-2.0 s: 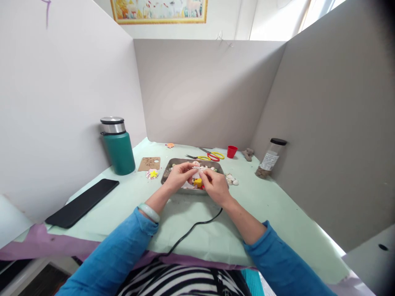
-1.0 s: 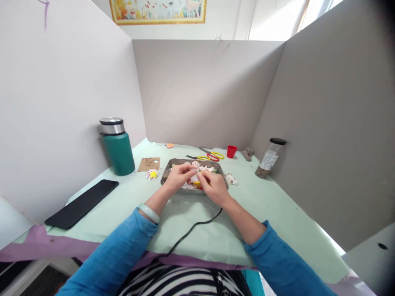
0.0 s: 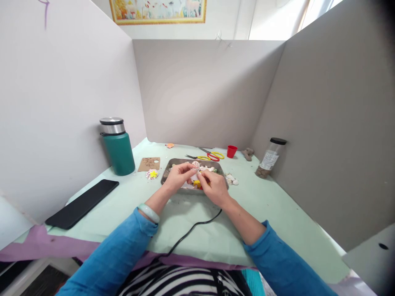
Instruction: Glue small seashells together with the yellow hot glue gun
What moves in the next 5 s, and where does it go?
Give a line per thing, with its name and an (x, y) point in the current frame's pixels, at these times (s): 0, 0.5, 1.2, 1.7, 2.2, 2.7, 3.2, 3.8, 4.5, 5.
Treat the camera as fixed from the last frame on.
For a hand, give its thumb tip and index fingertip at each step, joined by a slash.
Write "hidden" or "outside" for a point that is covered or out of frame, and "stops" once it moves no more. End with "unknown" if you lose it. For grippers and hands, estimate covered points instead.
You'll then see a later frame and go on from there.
left hand: (197, 171)/(197, 170) (194, 166)/(193, 166) (195, 167)/(197, 167) (196, 168)/(194, 174) (196, 168)/(196, 166) (196, 169)/(193, 169) (196, 169)/(194, 169) (198, 172)/(194, 171) (154, 172)/(153, 177) unknown
right hand: (200, 175)/(203, 184) (197, 178)/(198, 171) (205, 170)/(203, 172) (202, 172)/(202, 168) (200, 173)/(203, 174) (201, 174)/(201, 173) (201, 175)/(199, 171) (201, 174)/(200, 172) (200, 174)/(201, 175) (200, 175)/(201, 176)

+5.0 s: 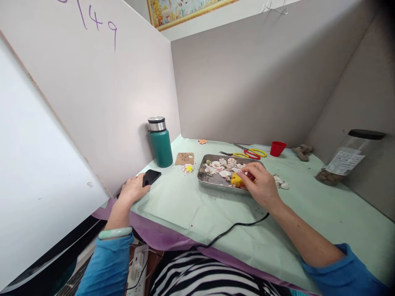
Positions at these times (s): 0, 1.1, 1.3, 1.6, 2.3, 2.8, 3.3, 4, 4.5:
white seashell: (236, 170) (252, 160) (252, 158) (250, 161) (250, 162) (247, 163) stops
right hand: (241, 173)/(240, 173) (253, 162)/(255, 164) (254, 162)/(255, 163) (250, 164)/(251, 166) (248, 165)/(248, 168) stops

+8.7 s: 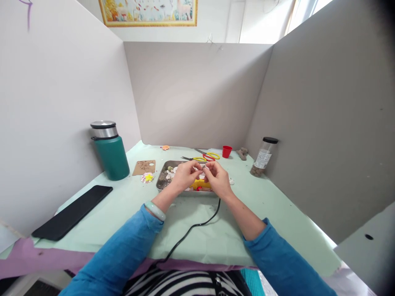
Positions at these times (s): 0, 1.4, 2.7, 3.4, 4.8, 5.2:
yellow hot glue gun: (201, 184) (201, 184) (201, 184) (201, 184) (214, 157) (210, 161)
white seashell: (203, 169) (201, 173) (201, 170) (202, 173) (184, 179) (184, 179)
small speckled seashell: hidden (193, 165) (195, 166) (195, 165) (185, 159) (186, 159)
left hand: (202, 171)/(201, 171) (198, 167)/(196, 167) (198, 166)/(194, 167) (197, 166)/(195, 166) (188, 159)/(186, 158) (189, 159)/(188, 158)
right hand: (205, 168)/(205, 168) (207, 169)/(202, 170) (206, 169)/(206, 170) (209, 171)/(207, 171) (212, 163)/(206, 164) (209, 167)/(202, 170)

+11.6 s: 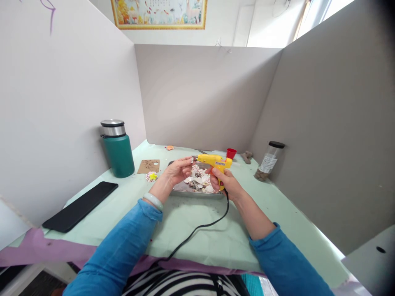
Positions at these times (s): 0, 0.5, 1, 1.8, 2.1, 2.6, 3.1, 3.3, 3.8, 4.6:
yellow hot glue gun: (216, 162) (215, 162) (215, 163) (214, 163) (215, 163) (215, 162) (216, 162) (215, 163) (208, 174) (204, 188)
small speckled seashell: (192, 160) (191, 159) (190, 158) (190, 158) (189, 158) (190, 158) (191, 159) (189, 159) (185, 157) (182, 158)
left hand: (194, 160)/(193, 160) (193, 160)/(192, 159) (192, 159)/(191, 158) (192, 159)/(191, 158) (192, 158)/(191, 158) (193, 159)/(191, 159) (193, 160)/(192, 160) (193, 159)/(191, 159) (188, 156)/(185, 156) (184, 157)/(182, 157)
right hand: (213, 169)/(207, 173) (213, 170)/(207, 174) (212, 171)/(206, 174) (212, 171)/(206, 175) (212, 170)/(206, 174) (212, 170)/(206, 174) (213, 169)/(207, 173) (212, 170)/(206, 174) (205, 180)/(210, 178) (188, 183)/(189, 180)

